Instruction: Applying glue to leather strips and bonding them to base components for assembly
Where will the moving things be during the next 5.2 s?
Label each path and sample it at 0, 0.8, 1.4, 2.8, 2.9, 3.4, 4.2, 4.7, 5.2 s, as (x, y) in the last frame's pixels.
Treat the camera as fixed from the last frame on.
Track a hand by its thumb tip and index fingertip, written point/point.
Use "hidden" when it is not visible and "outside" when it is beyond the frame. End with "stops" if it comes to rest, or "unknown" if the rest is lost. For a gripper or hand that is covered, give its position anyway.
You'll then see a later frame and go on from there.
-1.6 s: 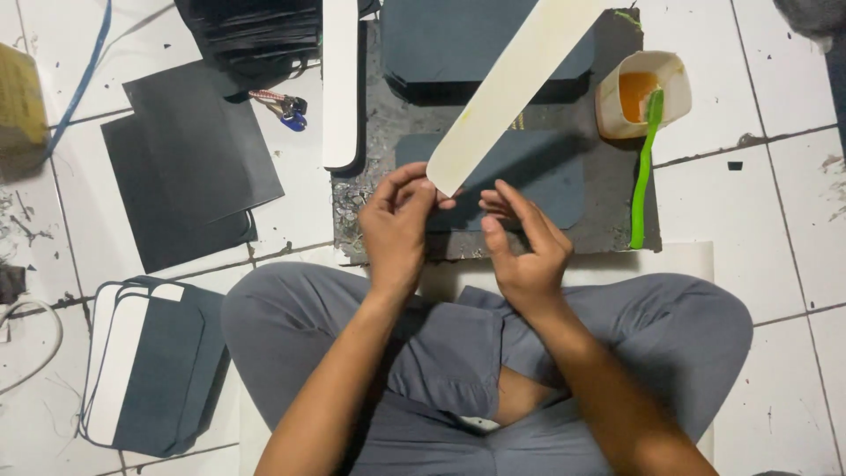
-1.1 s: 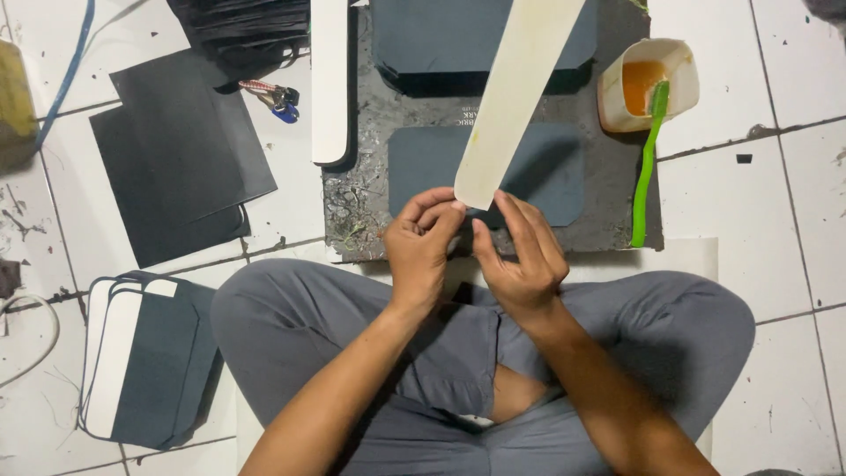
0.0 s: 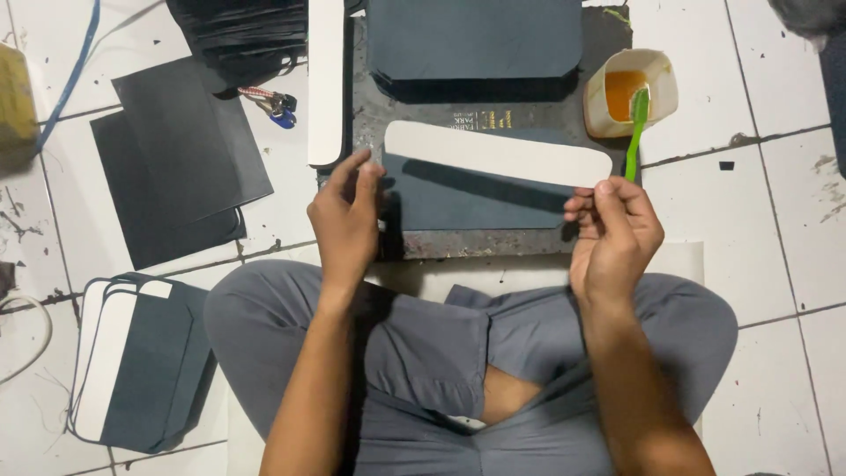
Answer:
white strip with rounded corners: (498, 153) (477, 185) (477, 185) (475, 184) (476, 184) (468, 176) stops
left hand: (373, 168)/(373, 156) (371, 198)/(375, 193) (372, 198)/(377, 195) (376, 198)/(379, 187) (377, 198)/(380, 184) (374, 189)/(375, 177) (380, 187)/(371, 187) (379, 187)/(368, 191) (379, 188)/(367, 196)
right hand: (607, 183)/(606, 184) (575, 195)/(579, 194) (574, 196)/(577, 197) (576, 204)/(572, 206) (575, 202)/(572, 205) (563, 189)/(560, 198) stops

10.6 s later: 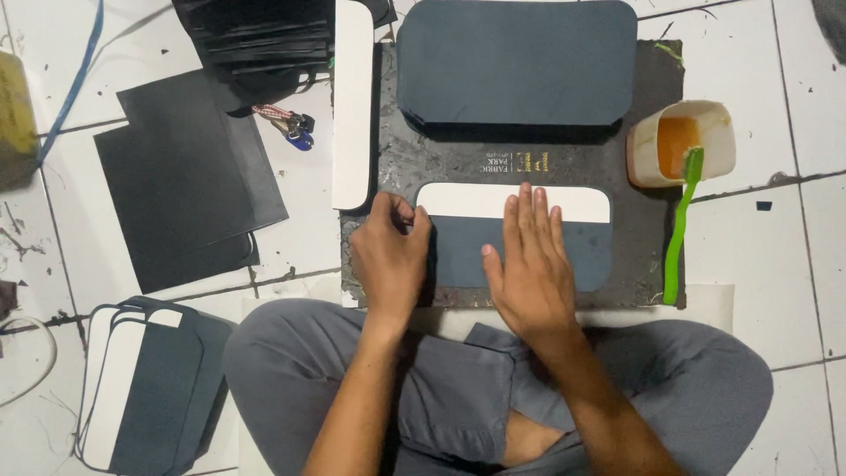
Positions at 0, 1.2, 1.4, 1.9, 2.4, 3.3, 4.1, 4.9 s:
white strip with rounded corners: (513, 202) (519, 193) (519, 193) (519, 193) (519, 193) (525, 182) (531, 186) (537, 202)
dark blue-grey rounded leather panel: (513, 235) (513, 235) (513, 235) (513, 235) (527, 240) (532, 231) (537, 234) (543, 249)
left hand: (419, 213)/(409, 223) (412, 229)/(402, 230) (412, 229)/(403, 232) (418, 230)/(408, 229) (422, 229)/(424, 222) (420, 214)/(419, 195) (423, 214)/(429, 203) (424, 207)/(435, 220)
right hand: (486, 246)/(510, 195) (431, 247)/(414, 202) (472, 240)/(464, 192) (576, 246)/(613, 205) (616, 235)/(647, 206) (639, 231)/(653, 208) (638, 233)/(651, 209) (653, 225)/(646, 231)

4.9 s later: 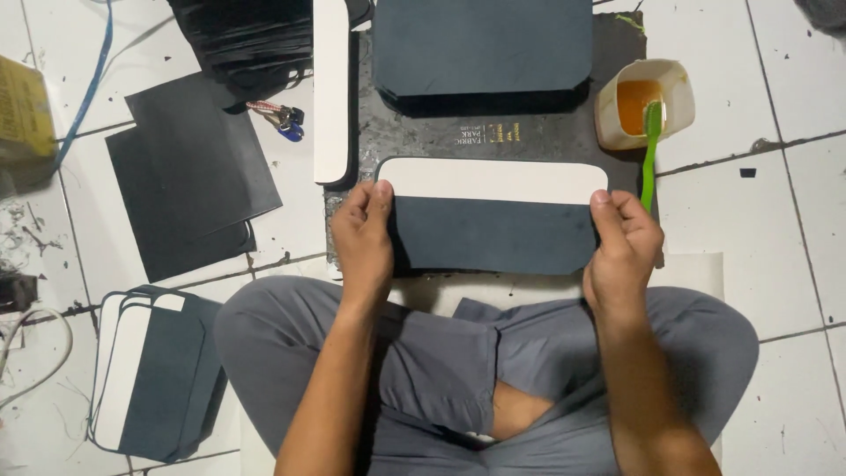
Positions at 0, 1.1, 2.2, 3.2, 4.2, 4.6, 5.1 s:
white strip with rounded corners: (493, 181) (502, 176) (498, 192) (500, 183) (143, 352) (122, 401) (122, 401)
dark blue-grey rounded leather panel: (492, 216) (500, 214) (497, 226) (499, 219) (175, 362) (149, 405) (149, 405)
left hand: (382, 184)/(395, 197) (392, 187)/(406, 201) (411, 185)/(418, 196) (436, 212)/(419, 173) (114, 447)/(100, 439) (124, 457)/outside (289, 265)/(285, 249)
right hand: (601, 193)/(597, 200) (612, 188)/(606, 205) (626, 189)/(601, 214) (616, 214)/(605, 185) (584, 198)/(573, 177) (568, 198)/(559, 175) (527, 226)/(525, 208)

